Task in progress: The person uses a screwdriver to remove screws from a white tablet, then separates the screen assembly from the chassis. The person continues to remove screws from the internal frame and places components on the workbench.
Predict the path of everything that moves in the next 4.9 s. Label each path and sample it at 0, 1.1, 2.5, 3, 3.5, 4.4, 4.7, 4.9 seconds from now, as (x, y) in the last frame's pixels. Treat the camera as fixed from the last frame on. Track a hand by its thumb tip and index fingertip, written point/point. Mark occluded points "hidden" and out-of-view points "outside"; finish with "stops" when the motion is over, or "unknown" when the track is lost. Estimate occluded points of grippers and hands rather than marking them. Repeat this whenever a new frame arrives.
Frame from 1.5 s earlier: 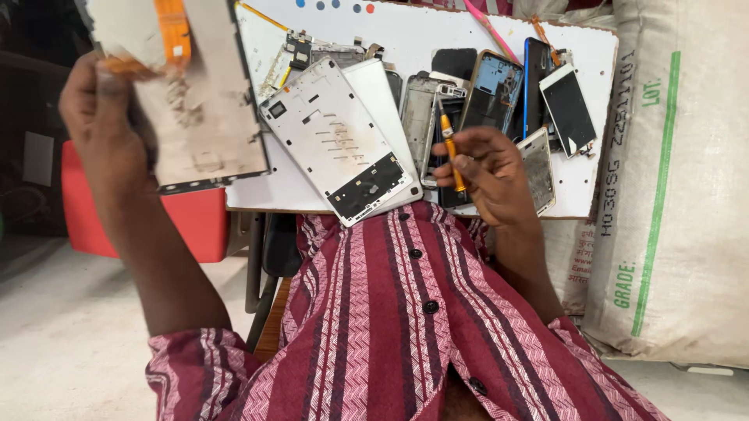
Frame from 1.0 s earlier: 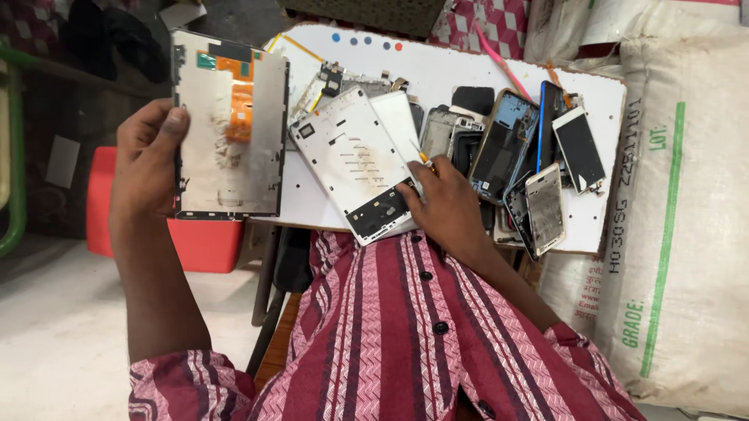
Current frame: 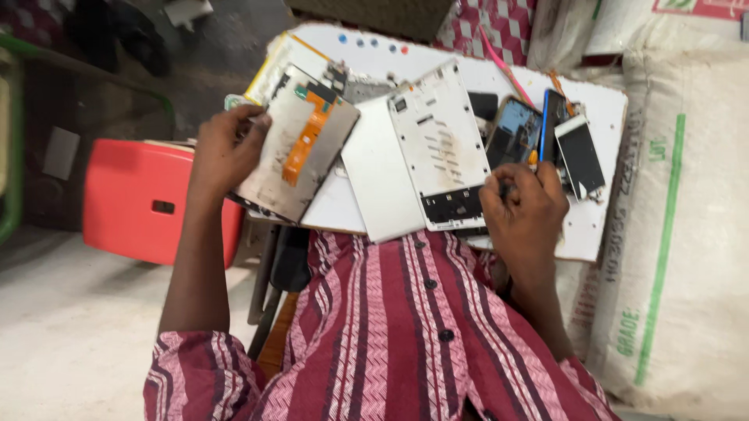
tablet screen panel with orange flex cable: (293, 145) (311, 158) (315, 160) (315, 160) (315, 160) (315, 160) (317, 168) (321, 171)
white tablet frame with black strip: (442, 147) (454, 140) (404, 146) (412, 174) (410, 163) stops
orange screwdriver: (532, 160) (545, 174) (492, 191) (448, 187) (407, 143) (404, 132) stops
left hand: (267, 119)/(262, 115) (375, 189)/(371, 125) (373, 214)/(351, 172) (387, 221)/(383, 212) (377, 188)/(371, 161) (365, 121)/(371, 81) (367, 145)/(370, 89) (365, 150)/(373, 86)
right hand: (491, 178)/(497, 173) (519, 173)/(519, 167) (469, 189)/(455, 160) (424, 177)/(433, 165) (401, 145)/(401, 121) (399, 135)/(399, 111) stops

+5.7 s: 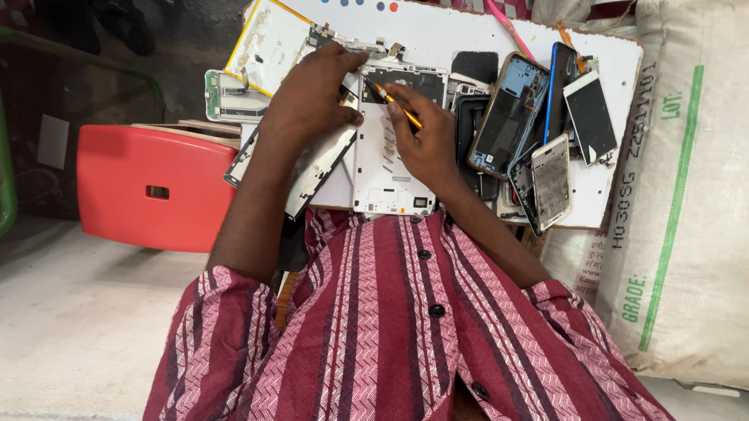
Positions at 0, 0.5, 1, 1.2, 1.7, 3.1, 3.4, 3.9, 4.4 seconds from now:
orange screwdriver: (396, 105) (397, 103) (395, 116) (396, 118) (396, 119) (389, 123) (382, 107) (384, 102) (393, 119)
right hand: (392, 104)/(391, 83) (392, 101)/(391, 84) (388, 112)/(383, 98) (388, 113)/(383, 100) (388, 117)/(383, 106) (380, 120)/(378, 110) (375, 108)/(376, 94) (376, 102)/(374, 89) (382, 114)/(383, 108)

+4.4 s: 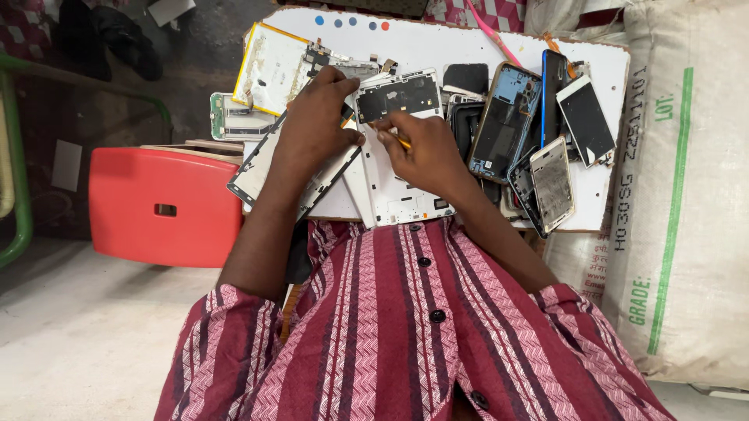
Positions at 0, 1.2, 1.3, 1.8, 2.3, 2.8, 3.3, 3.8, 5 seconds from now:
white tablet frame with black strip: (405, 147) (405, 138) (405, 138) (400, 135) (403, 132) (400, 125) (398, 127) (399, 133) (400, 136)
orange screwdriver: (392, 137) (398, 140) (398, 140) (398, 141) (400, 161) (392, 147) (395, 158) (389, 161) (388, 169)
left hand: (360, 145)/(358, 84) (363, 136)/(355, 69) (364, 141)/(357, 63) (370, 206)/(369, 89) (368, 206)/(368, 91) (370, 202)/(370, 90) (369, 199)/(367, 90) (361, 200)/(365, 97) (367, 207)/(367, 110)
right hand: (381, 132)/(382, 126) (390, 140)/(389, 133) (391, 140)/(390, 132) (390, 140)/(388, 133) (391, 161)/(392, 155) (381, 152)/(383, 144) (387, 160)/(386, 150) (378, 162)/(379, 146) (384, 181)/(374, 154)

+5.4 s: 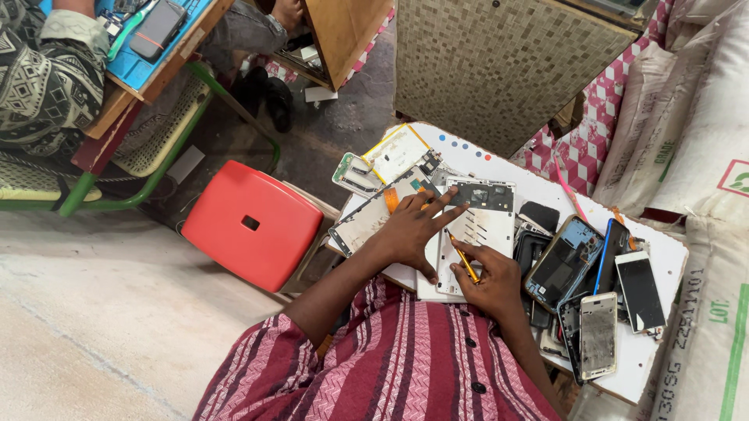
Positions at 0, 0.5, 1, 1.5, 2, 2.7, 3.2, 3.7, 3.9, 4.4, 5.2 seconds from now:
white tablet frame with black strip: (475, 236) (475, 236) (475, 236) (475, 236) (475, 236) (483, 236) (485, 233) (493, 228) stops
orange screwdriver: (462, 257) (464, 256) (464, 255) (463, 253) (469, 251) (476, 246) (475, 246) (481, 251) (478, 247) (478, 233) (477, 233)
right hand: (453, 267)/(455, 241) (454, 265)/(455, 240) (454, 261)/(456, 239) (454, 258)/(456, 236) (457, 254)/(461, 233) (465, 248)/(465, 230) (467, 248)/(465, 233) (471, 248)/(467, 243) (468, 245)/(465, 237) (467, 230)/(466, 221) (464, 233)/(464, 226)

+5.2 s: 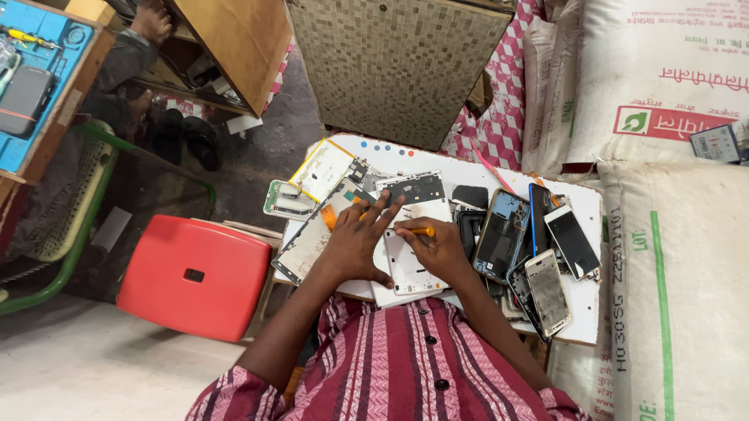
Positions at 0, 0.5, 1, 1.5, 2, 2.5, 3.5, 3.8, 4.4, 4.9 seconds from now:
orange screwdriver: (413, 230) (416, 227) (415, 232) (419, 249) (421, 263) (417, 264) (420, 271) (420, 256) (417, 269) (419, 271)
left hand: (389, 288)/(398, 197) (388, 284)/(396, 194) (386, 284)/(393, 190) (386, 283)/(394, 190) (386, 283)/(396, 191) (386, 284)/(398, 193) (384, 285)/(402, 197) (384, 286)/(404, 200) (398, 260)/(397, 187) (400, 260)/(399, 187)
right hand: (401, 235)/(400, 228) (401, 230)/(401, 223) (402, 234)/(401, 228) (403, 249)/(404, 244) (403, 265)/(405, 260) (402, 267)/(403, 263) (401, 275)/(405, 271) (402, 262)/(404, 259) (400, 274)/(401, 271) (401, 276)/(400, 273)

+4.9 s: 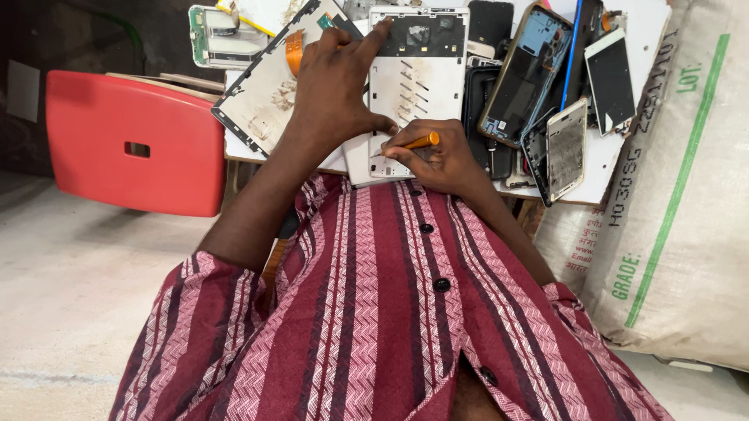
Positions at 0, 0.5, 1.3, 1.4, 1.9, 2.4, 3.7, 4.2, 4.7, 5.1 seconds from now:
orange screwdriver: (412, 145) (407, 139) (411, 143) (413, 139) (414, 139) (406, 139) stops
right hand: (390, 152)/(389, 149) (391, 148)/(389, 145) (389, 150)/(386, 147) (392, 147)/(391, 144) (395, 145)/(395, 141) (388, 146)/(391, 143) (392, 130)/(397, 143) (393, 129)/(397, 141) (394, 136)/(391, 138) (388, 141)/(389, 143)

